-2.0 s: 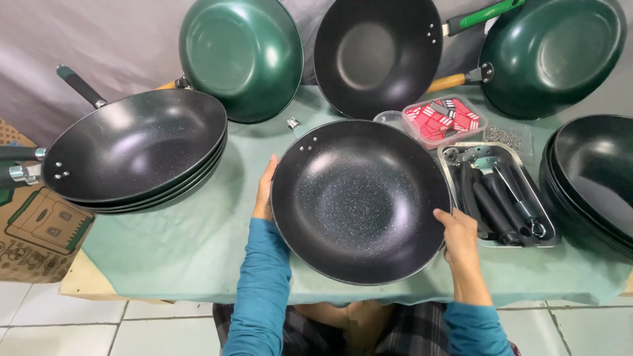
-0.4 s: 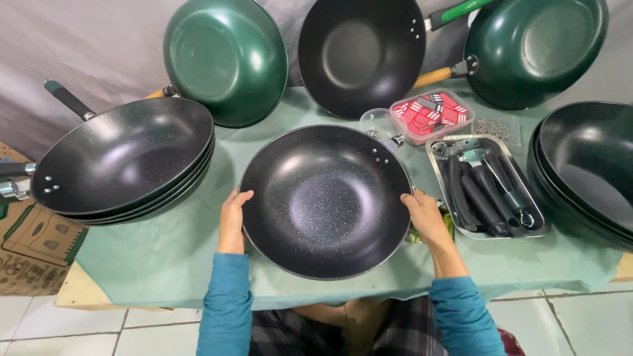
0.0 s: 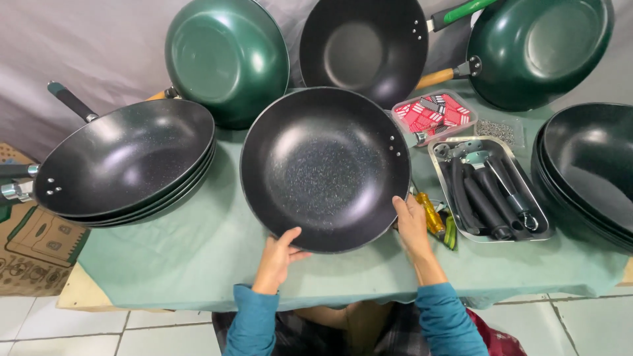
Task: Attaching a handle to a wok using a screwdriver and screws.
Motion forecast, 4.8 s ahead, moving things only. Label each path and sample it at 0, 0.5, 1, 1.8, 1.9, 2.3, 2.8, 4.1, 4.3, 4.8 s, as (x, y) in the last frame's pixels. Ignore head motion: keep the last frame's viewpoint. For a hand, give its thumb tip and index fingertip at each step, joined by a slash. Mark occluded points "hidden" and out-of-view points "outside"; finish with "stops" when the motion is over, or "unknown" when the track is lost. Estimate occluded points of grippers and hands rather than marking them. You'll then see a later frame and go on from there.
black speckled wok: (325, 170) (327, 145) (323, 137) (324, 140) (323, 140) (319, 143) (319, 145) stops
left hand: (301, 224)/(289, 226) (326, 214)/(323, 211) (348, 213)/(357, 212) (355, 208)/(358, 205) (354, 206)/(359, 204) (364, 198)/(371, 202) (369, 204)/(369, 202) (370, 210)/(368, 205) stops
right hand: (396, 197)/(389, 196) (385, 192)/(383, 183) (379, 192)/(384, 176) (380, 194)/(386, 177) (380, 194)/(386, 177) (382, 195)/(385, 181) (428, 210)/(431, 194) (510, 172)/(515, 178) (503, 178)/(513, 173) (501, 170)/(518, 161)

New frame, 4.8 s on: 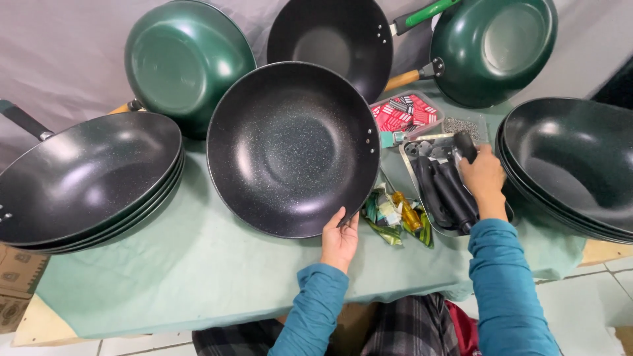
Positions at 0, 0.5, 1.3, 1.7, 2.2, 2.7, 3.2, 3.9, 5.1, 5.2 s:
black handle grip: (467, 149) (460, 137) (445, 136) (444, 131) (446, 134) (445, 132) (444, 129) (439, 129) (438, 141) (438, 141)
left hand: (343, 208)/(342, 203) (343, 208)/(342, 204) (342, 208)/(339, 204) (341, 207)/(340, 204) (342, 207)/(340, 203) (341, 208)/(340, 203) (343, 208)/(341, 204) (342, 208)/(341, 204) (362, 143)/(376, 124) (372, 133)/(389, 120)
right hand: (464, 161)/(479, 152) (467, 139)/(500, 136) (450, 137)/(470, 131) (445, 136)/(464, 125) (446, 128)/(456, 114) (443, 128)/(449, 110) (445, 122)/(441, 121) (413, 123)/(420, 123) (366, 163)/(372, 153) (368, 166)/(373, 157)

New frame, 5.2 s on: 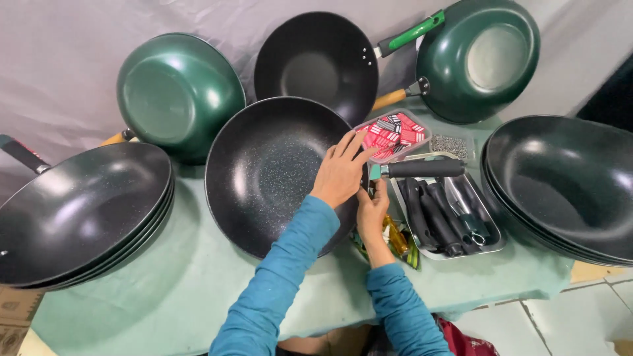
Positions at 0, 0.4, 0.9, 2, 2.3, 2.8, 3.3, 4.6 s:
black speckled wok: (286, 177) (287, 176) (286, 175) (275, 180) (274, 181) (283, 196) (283, 197) (271, 207)
black handle grip: (425, 169) (425, 169) (423, 165) (415, 163) (410, 162) (413, 146) (411, 150) (402, 173)
long eye bolt with dark green end cap: (466, 217) (466, 217) (466, 217) (464, 213) (465, 217) (515, 201) (520, 191) (452, 157)
left hand: (360, 162)/(377, 148) (369, 167)/(371, 159) (378, 179)/(374, 163) (371, 180)/(364, 162) (363, 179)/(357, 162) (367, 173)/(362, 159) (366, 177)/(361, 161) (358, 194)/(357, 180)
right hand: (359, 191)/(364, 181) (362, 183)/(364, 173) (358, 183)/(366, 170) (483, 234)/(484, 229) (492, 245)/(490, 238) (529, 240)/(532, 229) (558, 217)/(554, 211) (470, 152)/(467, 142)

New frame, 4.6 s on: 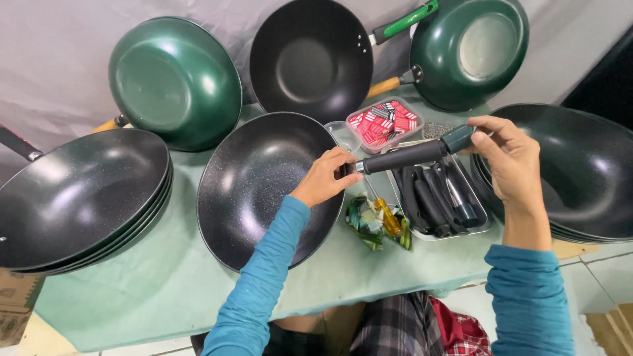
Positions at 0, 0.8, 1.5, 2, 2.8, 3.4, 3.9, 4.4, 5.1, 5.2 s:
black speckled wok: (271, 192) (271, 192) (269, 192) (268, 192) (266, 194) (263, 194) (258, 195) stops
black handle grip: (405, 156) (401, 157) (398, 156) (397, 153) (394, 155) (391, 155) (386, 161) (385, 175) stops
long eye bolt with dark green end cap: (455, 139) (451, 149) (447, 145) (445, 139) (443, 145) (441, 140) (432, 152) (425, 172) stops
left hand: (360, 177)/(359, 164) (368, 176)/(368, 157) (365, 176)/(366, 156) (365, 174)/(364, 154) (362, 176)/(361, 156) (359, 176)/(358, 157) (355, 179)/(355, 163) (359, 188)/(356, 174) (425, 187)/(420, 159) (422, 184)/(417, 166)
right hand: (474, 134)/(471, 123) (467, 141)/(466, 134) (463, 149)/(458, 133) (455, 135)/(461, 124) (474, 136)/(455, 136) (460, 124)/(447, 130) (448, 140)/(437, 146) (439, 162)/(430, 164) stops

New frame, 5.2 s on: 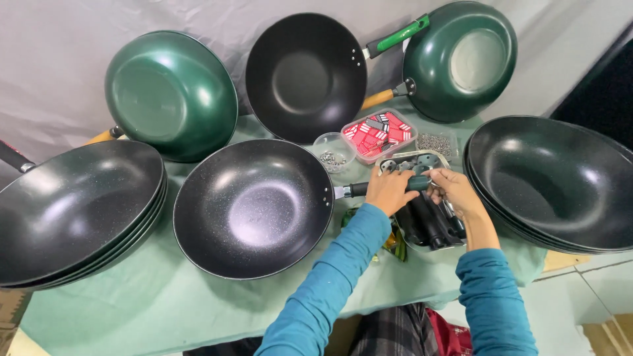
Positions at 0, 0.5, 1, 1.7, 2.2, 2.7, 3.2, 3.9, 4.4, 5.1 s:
right hand: (431, 171)/(423, 172) (435, 184)/(439, 168) (432, 182)/(429, 164) (428, 169)/(427, 167) (430, 171)/(428, 186) (429, 178)/(428, 176) (430, 172)/(430, 172) (422, 173)/(426, 185) (426, 181)/(423, 176) (423, 180)/(424, 170)

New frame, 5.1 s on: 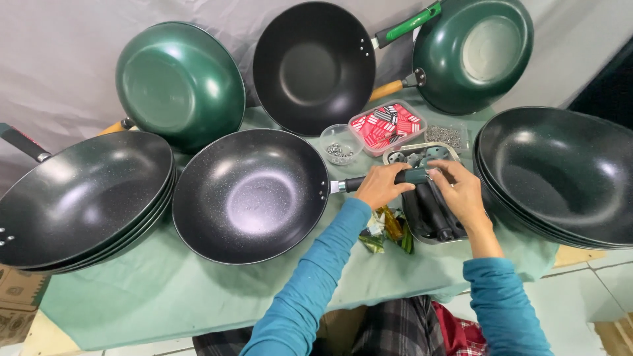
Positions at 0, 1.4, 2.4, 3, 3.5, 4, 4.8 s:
right hand: (429, 174)/(430, 163) (430, 169)/(428, 164) (431, 184)/(432, 167) (431, 181)/(431, 171) (426, 165)/(430, 181) (431, 177)/(427, 171) (425, 179)/(426, 165)

